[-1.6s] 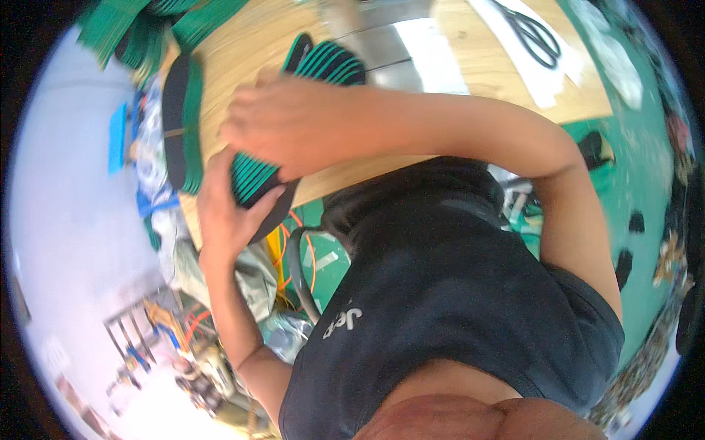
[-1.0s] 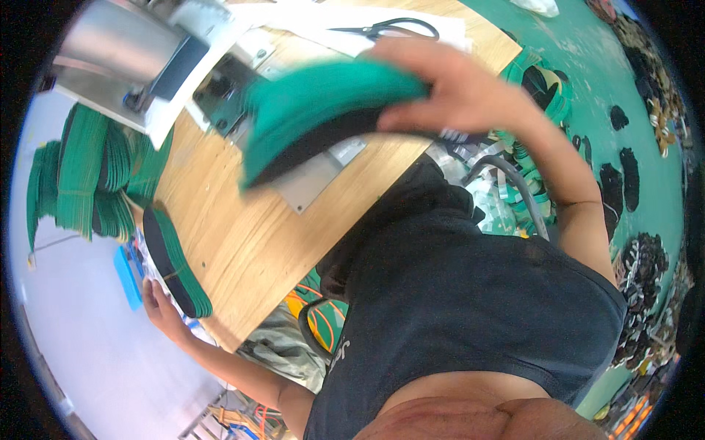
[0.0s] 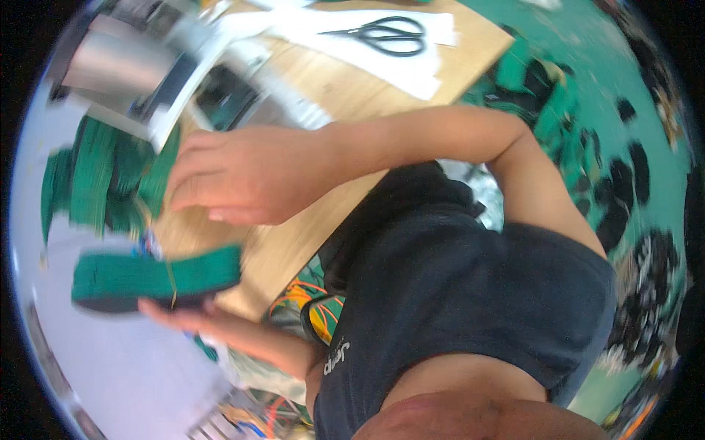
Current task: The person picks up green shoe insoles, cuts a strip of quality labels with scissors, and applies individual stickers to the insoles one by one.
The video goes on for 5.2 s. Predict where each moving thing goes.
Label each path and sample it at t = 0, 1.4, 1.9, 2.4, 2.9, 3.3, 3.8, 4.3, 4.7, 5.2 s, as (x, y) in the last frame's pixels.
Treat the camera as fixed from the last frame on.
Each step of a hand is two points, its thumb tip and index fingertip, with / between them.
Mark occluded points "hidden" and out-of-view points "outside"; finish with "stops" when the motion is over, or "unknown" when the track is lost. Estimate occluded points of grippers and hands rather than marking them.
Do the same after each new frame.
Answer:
stack of green and black insoles: (157, 279) (272, 226) (283, 219) (276, 207) (282, 207) (282, 200) (286, 200) (293, 197) (290, 198) (272, 184)
yellow rubber band: (172, 282) (261, 187) (301, 159) (311, 118) (309, 128) (314, 121) (333, 109) (335, 120) (340, 116) hidden
left hand: (139, 298)/(148, 268) (267, 267)/(234, 231) (273, 259)/(241, 229) (267, 246)/(224, 224) (269, 253)/(230, 227) (256, 247)/(217, 226) (230, 249)/(211, 220) (269, 267)/(225, 217) (271, 265)/(212, 217) (254, 247)/(195, 215)
right hand: (219, 218)/(190, 215) (289, 238)/(258, 195) (331, 232)/(262, 183) (329, 178)/(302, 139) (328, 178)/(300, 144) (329, 183)/(298, 141) (347, 173)/(316, 106) (350, 183)/(309, 129) (348, 185)/(310, 119) (333, 151)/(299, 105)

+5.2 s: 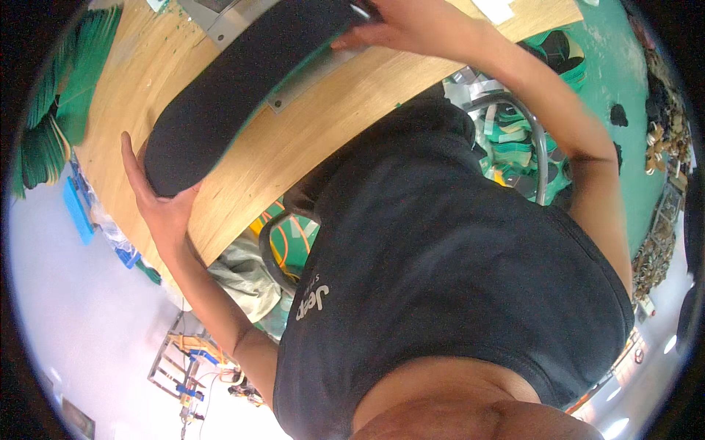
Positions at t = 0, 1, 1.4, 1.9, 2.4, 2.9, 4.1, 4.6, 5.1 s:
stack of green and black insoles: (242, 79) (198, 69) (208, 63) (217, 51) stops
black scissors: hidden hidden hidden hidden outside outside (468, 97) (473, 97) (536, 23)
clear strip of printed labels: hidden hidden hidden hidden (398, 9) (380, 17) (405, 39) (416, 54) (531, 127)
left hand: (206, 169)/(125, 136) (178, 139)/(107, 114) (171, 144)/(112, 116) (267, 72)/(279, 68) (383, 13)/(388, 18) (359, 18)/(370, 24) (370, 39)/(378, 47) (388, 54)/(389, 64) (485, 146)/(481, 140)
right hand: (349, 41)/outside (300, 0)/outside (305, 8)/outside outside outside outside (492, 171)/(434, 95) (500, 157)/(441, 106) outside

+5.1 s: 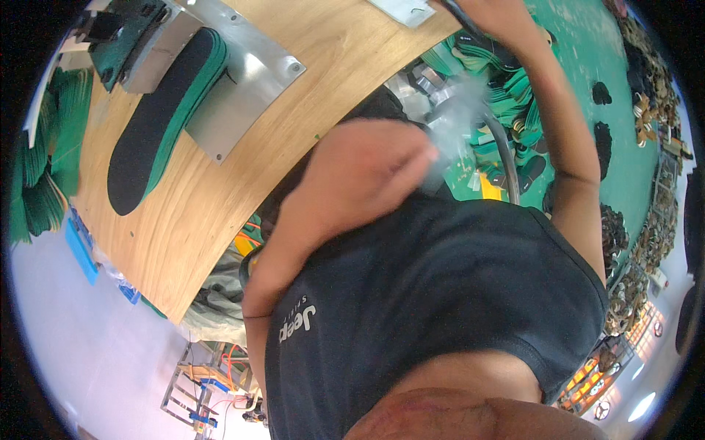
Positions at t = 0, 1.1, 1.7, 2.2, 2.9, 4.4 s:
black scissors: (456, 13) outside stops
clear strip of printed labels: (449, 132) (235, 106) (224, 81) (223, 77) (220, 82) (269, 79)
left hand: (420, 161)/(416, 154) (165, 127)/(130, 93) (183, 118)/(151, 88) (185, 119)/(152, 89) (183, 118)/(149, 85) (142, 131)/(140, 112)
right hand: outside (223, 95)/(239, 119) (209, 70)/(224, 91) (211, 68)/(225, 88) (218, 62)/(230, 88) (262, 41)/(261, 62)

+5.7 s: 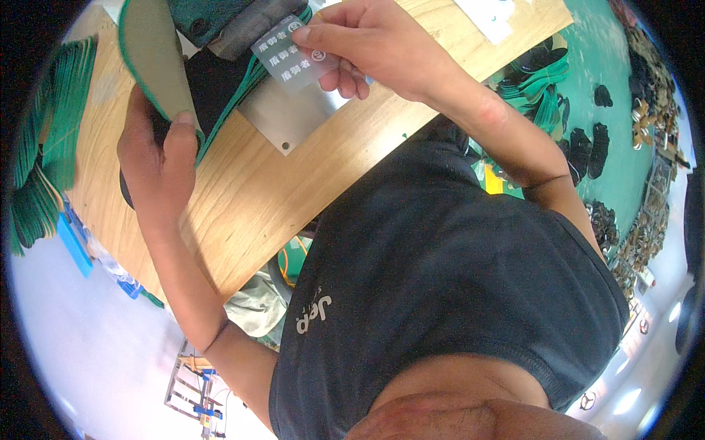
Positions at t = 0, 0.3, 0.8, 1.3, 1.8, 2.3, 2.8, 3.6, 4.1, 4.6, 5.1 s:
stack of green and black insoles: (209, 93) (208, 86) (196, 104) (198, 104) (195, 107) (202, 96) (195, 107) (196, 111) (202, 102) (193, 113) (194, 114)
clear strip of printed labels: (293, 53) (290, 43) (313, 13) (288, 37) (285, 46) (284, 41) (314, 4) (276, 31) (280, 41) (312, 8) (269, 30)
left hand: (182, 113)/(165, 76) (233, 102)/(180, 63) (135, 124)/(121, 98) (135, 122)/(125, 108) (139, 120)/(133, 99) (229, 106)/(185, 67) (144, 130)/(119, 106) (132, 132)/(109, 117) (222, 112)/(177, 70) (137, 129)/(116, 111) (129, 130)/(107, 116)
right hand: (299, 30)/(313, 61) (302, 27)/(313, 58) outside/(332, 28) (302, 18)/(322, 49) (295, 20)/(316, 49) (307, 30)/(323, 58) outside/(343, 23) (305, 20)/(324, 51) (307, 26)/(316, 52) outside/(340, 27) (307, 15)/(323, 44)

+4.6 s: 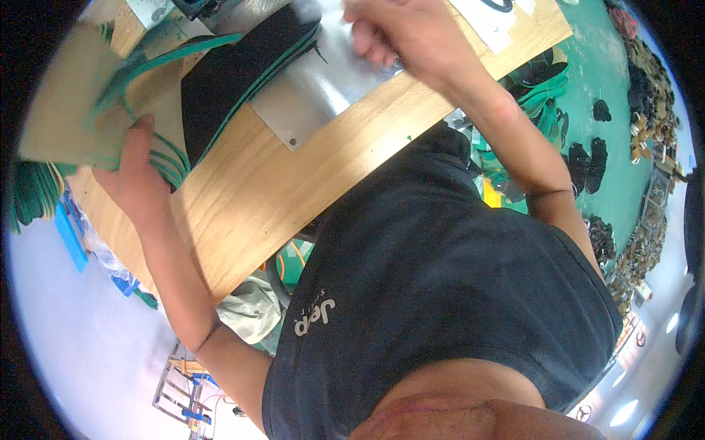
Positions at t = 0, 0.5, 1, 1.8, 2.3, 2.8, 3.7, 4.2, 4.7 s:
stack of green and black insoles: (204, 108) (207, 109) (217, 101) (203, 103) (196, 103) (190, 111) (193, 116) stops
clear strip of printed labels: (325, 13) (284, 32) (289, 40) (279, 33) (277, 28) (276, 23) (275, 28) (278, 24) (280, 23)
yellow rubber band: hidden hidden hidden (300, 25) (303, 20) (305, 16) (314, 24) (313, 24) (350, 36)
left hand: (148, 117)/(128, 98) (141, 117)/(119, 102) (163, 114)/(142, 99) (225, 95)/(189, 65) (190, 101)/(160, 72) (130, 138)/(106, 117) (134, 138)/(96, 118) (131, 134)/(98, 115) (116, 144)/(99, 127)
right hand: (351, 7)/(351, 32) (321, 19)/(334, 48) (312, 20)/(328, 48) (322, 42)/(327, 32) outside (302, 40)/(303, 31) (311, 53)/(302, 33) (319, 48)/(303, 24) (338, 78)/(306, 52)

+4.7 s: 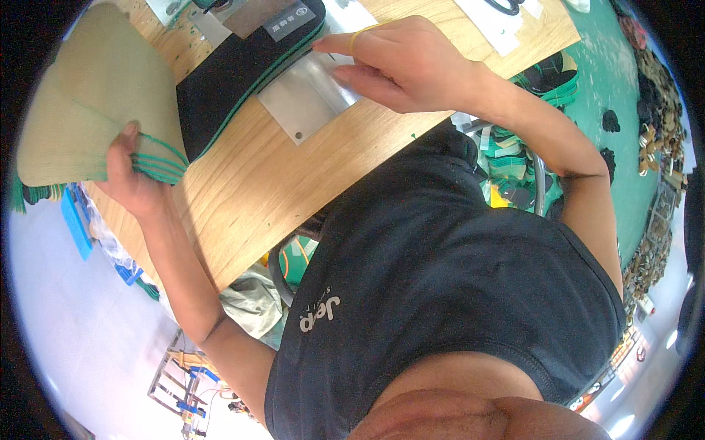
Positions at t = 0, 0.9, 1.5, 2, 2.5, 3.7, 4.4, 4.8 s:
stack of green and black insoles: (202, 110) (208, 99) (215, 104) stops
black scissors: (501, 5) (501, 5) (501, 5) (501, 5) (501, 5) (546, 30) (488, 92) (483, 92)
clear strip of printed labels: hidden hidden hidden hidden outside (359, 100) (330, 112) (351, 113)
yellow rubber band: (359, 36) (479, 39) hidden hidden hidden hidden (504, 67) (500, 66)
left hand: (126, 132)/(110, 115) (153, 116)/(133, 102) (100, 129)/(62, 102) (116, 234)/(107, 199) (417, 89)/(401, 10) (324, 57)/(338, 46) (300, 61)/(315, 53) (340, 65)/(351, 60)
right hand: (346, 77)/(315, 51) (451, 79)/(425, 19) outside unknown

